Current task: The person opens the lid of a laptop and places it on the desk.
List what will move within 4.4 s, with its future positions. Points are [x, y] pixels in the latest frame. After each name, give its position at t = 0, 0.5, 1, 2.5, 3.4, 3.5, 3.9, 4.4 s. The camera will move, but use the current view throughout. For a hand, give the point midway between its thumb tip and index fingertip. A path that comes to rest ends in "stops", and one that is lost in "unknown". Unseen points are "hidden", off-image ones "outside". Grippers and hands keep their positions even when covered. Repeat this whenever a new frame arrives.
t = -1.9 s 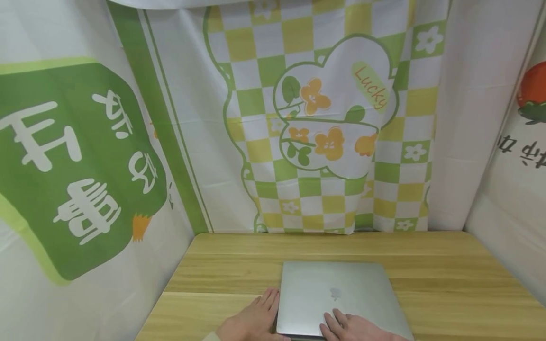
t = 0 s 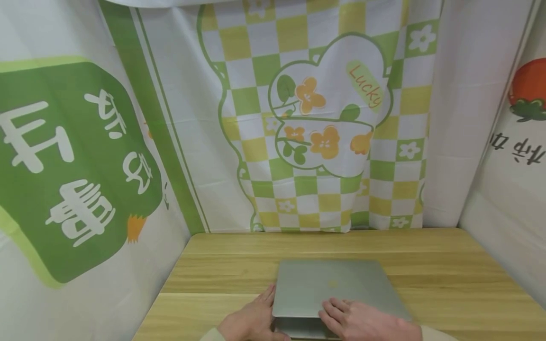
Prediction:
right hand: [318, 328] [319, 328] [320, 325] [321, 282] [326, 270] [325, 269] [326, 261] [325, 255]

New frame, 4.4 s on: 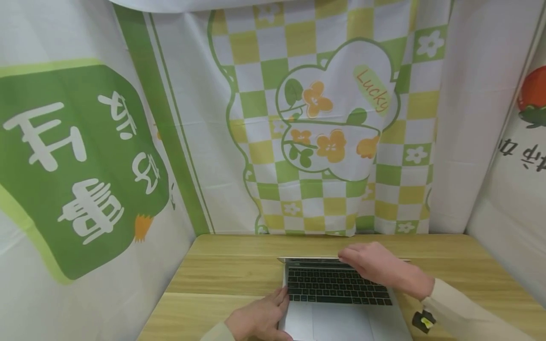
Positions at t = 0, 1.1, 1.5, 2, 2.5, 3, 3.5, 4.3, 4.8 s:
silver laptop: [339, 297] [339, 292] [339, 291] [338, 289] [338, 288] [339, 287] [338, 284] stops
right hand: [331, 258] [336, 246] [338, 243] [340, 238] [342, 235] [342, 234] [343, 228] [344, 222] [348, 220]

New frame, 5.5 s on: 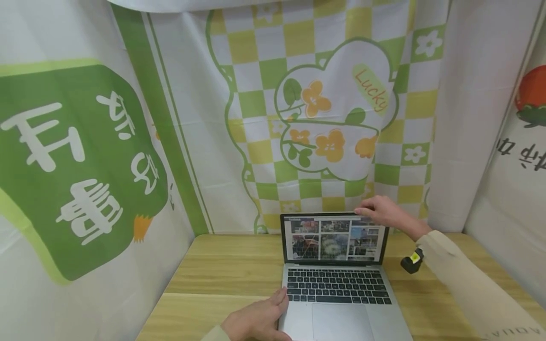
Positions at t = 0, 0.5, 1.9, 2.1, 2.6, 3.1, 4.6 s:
right hand: [351, 214] [351, 212] [353, 207] [354, 207] [358, 206] [359, 205] unknown

